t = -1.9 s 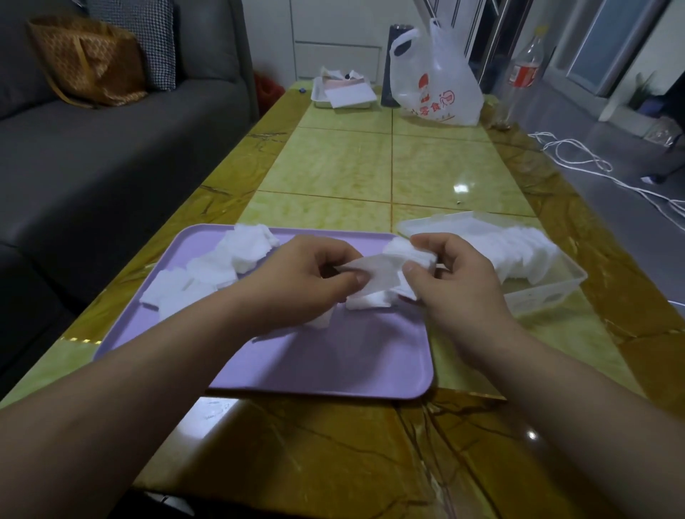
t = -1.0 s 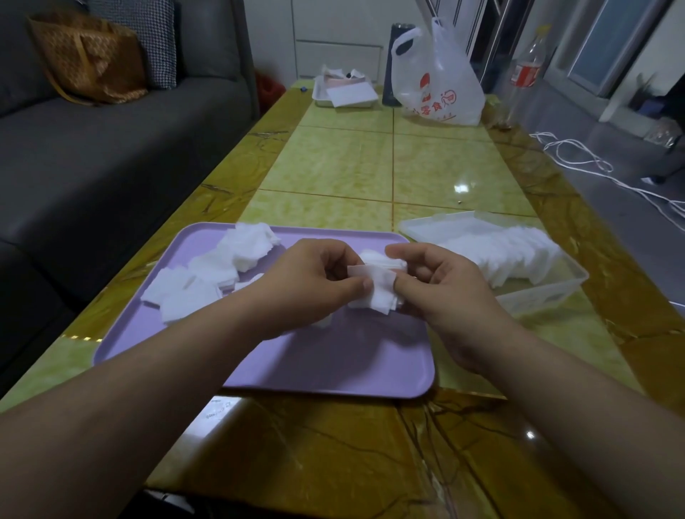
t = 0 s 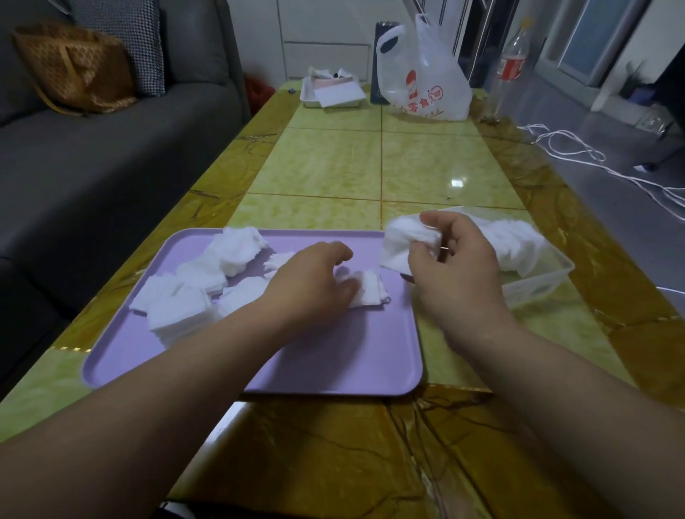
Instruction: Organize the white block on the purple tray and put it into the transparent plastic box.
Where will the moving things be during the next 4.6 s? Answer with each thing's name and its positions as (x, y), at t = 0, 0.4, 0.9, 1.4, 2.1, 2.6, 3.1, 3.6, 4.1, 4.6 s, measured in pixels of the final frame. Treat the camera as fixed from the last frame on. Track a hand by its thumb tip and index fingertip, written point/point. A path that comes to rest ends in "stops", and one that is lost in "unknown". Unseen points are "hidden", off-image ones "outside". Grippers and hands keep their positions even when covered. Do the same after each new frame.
white cotton pad stack: (410, 241) (405, 252) (366, 269) (360, 275) (371, 269) (378, 263) (368, 270) (362, 294) (432, 244) (539, 221)
small pile of white cotton pads: (367, 289) (363, 297) (347, 287) hidden hidden hidden hidden hidden hidden hidden
left hand: (354, 275)/(350, 253) (364, 302)/(350, 293) (349, 289)/(347, 271) (350, 279)/(343, 263) (350, 274)/(335, 275) (355, 272)/(343, 272) (359, 297)/(349, 261) (363, 316)/(356, 295) (431, 254)/(425, 242) (477, 288)/(440, 304)
right hand: (418, 242)/(419, 215) (413, 251)/(409, 227) (381, 279)/(375, 248) (369, 272)/(367, 249) (388, 258)/(389, 247) (393, 256)/(394, 242) (372, 299)/(372, 245) (367, 324)/(354, 254) (440, 254)/(438, 236) (535, 230)/(554, 218)

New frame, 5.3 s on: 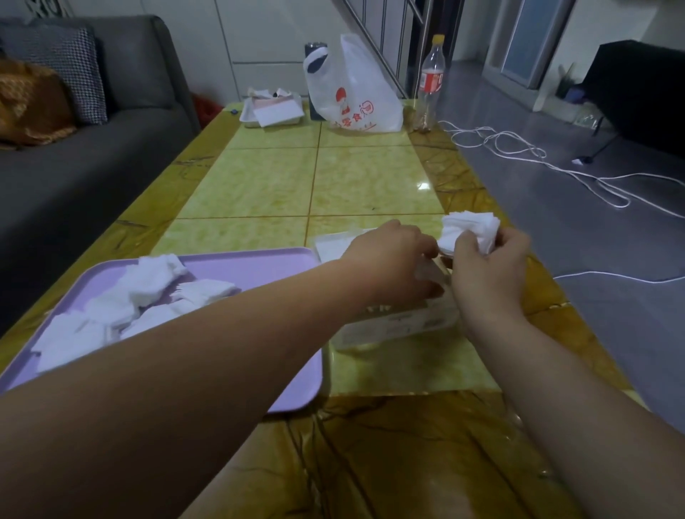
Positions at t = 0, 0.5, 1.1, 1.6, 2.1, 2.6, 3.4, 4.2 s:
white cotton pad stack: (469, 231) (460, 231) (438, 247) (419, 256) hidden hidden hidden hidden
loose bunch of white cotton pads: (152, 277) (152, 277) (152, 277) (152, 277) (152, 277) (152, 277) hidden (204, 274)
fanned pile of white cotton pads: (204, 292) (204, 292) (204, 292) (204, 292) (204, 292) (204, 292) (204, 292) (242, 346)
left hand: (441, 287)/(434, 259) (434, 272)/(425, 263) (428, 281)/(406, 279) (404, 276)/(393, 287) (407, 271)/(401, 272) (362, 283)/(357, 267) (203, 287)/(197, 256) (204, 322)/(228, 296)
right hand: (472, 234)/(492, 225) (446, 237)/(466, 229) (420, 251)/(439, 242) (412, 269)/(427, 274) (410, 273)/(424, 266) (377, 269)/(391, 290) (216, 309)/(230, 292) (243, 322)/(242, 306)

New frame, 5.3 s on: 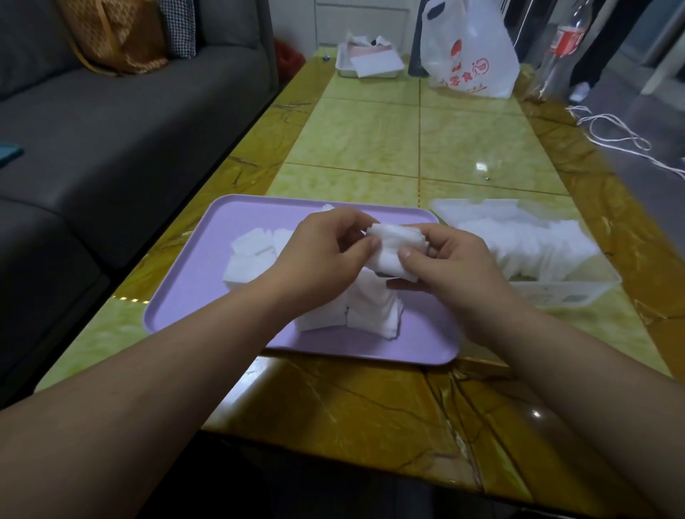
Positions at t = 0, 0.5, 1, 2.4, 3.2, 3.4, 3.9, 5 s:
white cotton pad stack: (394, 249) (387, 248) (386, 254) (397, 240) (395, 259) (393, 259) (406, 257) (392, 257)
left hand: (371, 239)/(376, 230) (363, 236)/(365, 241) (365, 241)/(366, 240) (356, 227)/(364, 223) (381, 247)/(378, 246) (382, 246)/(375, 245) (362, 296)/(376, 275) (377, 258)/(375, 251)
right hand: (404, 255)/(392, 240) (412, 249)/(391, 232) (409, 254)/(389, 233) (415, 248)/(410, 231) (401, 257)/(390, 240) (403, 248)/(386, 241) (412, 254)/(405, 239) (394, 261)/(391, 243)

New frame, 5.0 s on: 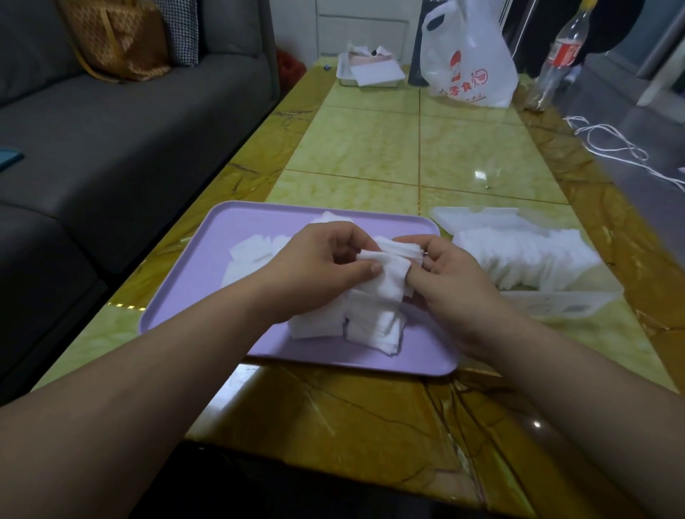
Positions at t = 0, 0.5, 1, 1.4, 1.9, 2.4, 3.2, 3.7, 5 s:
white cotton pad stack: (392, 265) (388, 267) (403, 269) (406, 267) (384, 279) (389, 274) (403, 260) (389, 281) (429, 242)
fanned pile of white cotton pads: (376, 325) (376, 325) (376, 325) (376, 325) (376, 325) (376, 325) (376, 297) (380, 292) hidden
left hand: (377, 266)/(375, 259) (382, 263)/(368, 262) (355, 321)/(383, 297) (358, 268)/(374, 262) (376, 277)/(372, 268) (380, 269)/(358, 264) (378, 305)/(376, 287) (381, 290)/(381, 265) (418, 259)/(418, 244)
right hand: (394, 269)/(391, 251) (400, 268)/(382, 254) (406, 270)/(401, 254) (410, 264)/(406, 250) (397, 280)/(381, 256) (384, 289)/(386, 259) (402, 277)/(399, 251) (398, 279)/(390, 260) (428, 263)/(430, 229)

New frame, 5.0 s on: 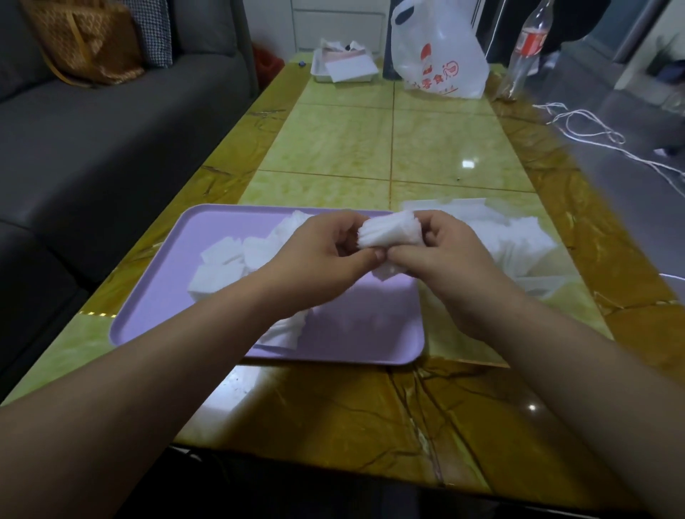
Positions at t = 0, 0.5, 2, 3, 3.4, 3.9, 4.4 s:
white cotton pad stack: (389, 237) (467, 246) hidden hidden hidden hidden hidden
loose bunch of white cotton pads: (291, 226) (291, 226) (291, 226) (344, 267) (340, 272) (374, 256) (388, 239)
thick block of white cotton pads: (215, 280) (215, 280) (215, 280) (225, 274) (232, 271) (225, 267) (225, 267)
left hand: (379, 253)/(379, 239) (446, 255)/(439, 250) (436, 259)/(435, 259) (343, 267)/(336, 255) (341, 283)/(333, 269) (347, 259)/(332, 247) (356, 272)/(347, 261)
right hand: (387, 257)/(390, 224) (463, 250)/(502, 257) (443, 256)/(459, 256) (353, 272)/(351, 243) (344, 283)/(350, 251) (390, 247)/(384, 240) (405, 244)/(396, 219)

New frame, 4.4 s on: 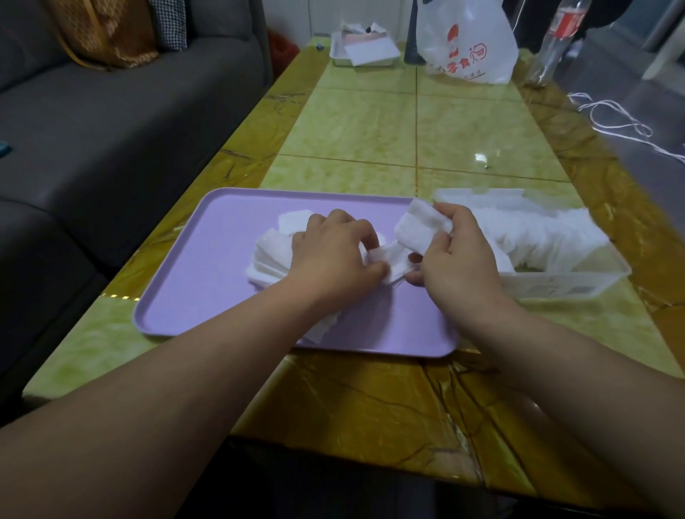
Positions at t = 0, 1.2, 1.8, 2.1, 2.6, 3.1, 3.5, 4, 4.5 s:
loose bunch of white cotton pads: (422, 226) (387, 250) (405, 239) (405, 238) (389, 251) (394, 249) (397, 253) (399, 244) (386, 240)
left hand: (386, 260)/(376, 249) (375, 247)/(372, 228) (354, 250)/(363, 217) (376, 263)/(375, 252) (371, 246)/(373, 240) (377, 250)/(375, 242) (382, 252)/(376, 253) (372, 247)/(376, 246) (349, 232)/(358, 240)
right hand: (439, 232)/(430, 205) (406, 244)/(385, 250) (409, 236)/(405, 236) (409, 233)/(408, 233) (396, 243)/(388, 232) (404, 241)/(387, 229) (410, 262)/(389, 238) (401, 248)/(407, 226) (414, 233)/(415, 236)

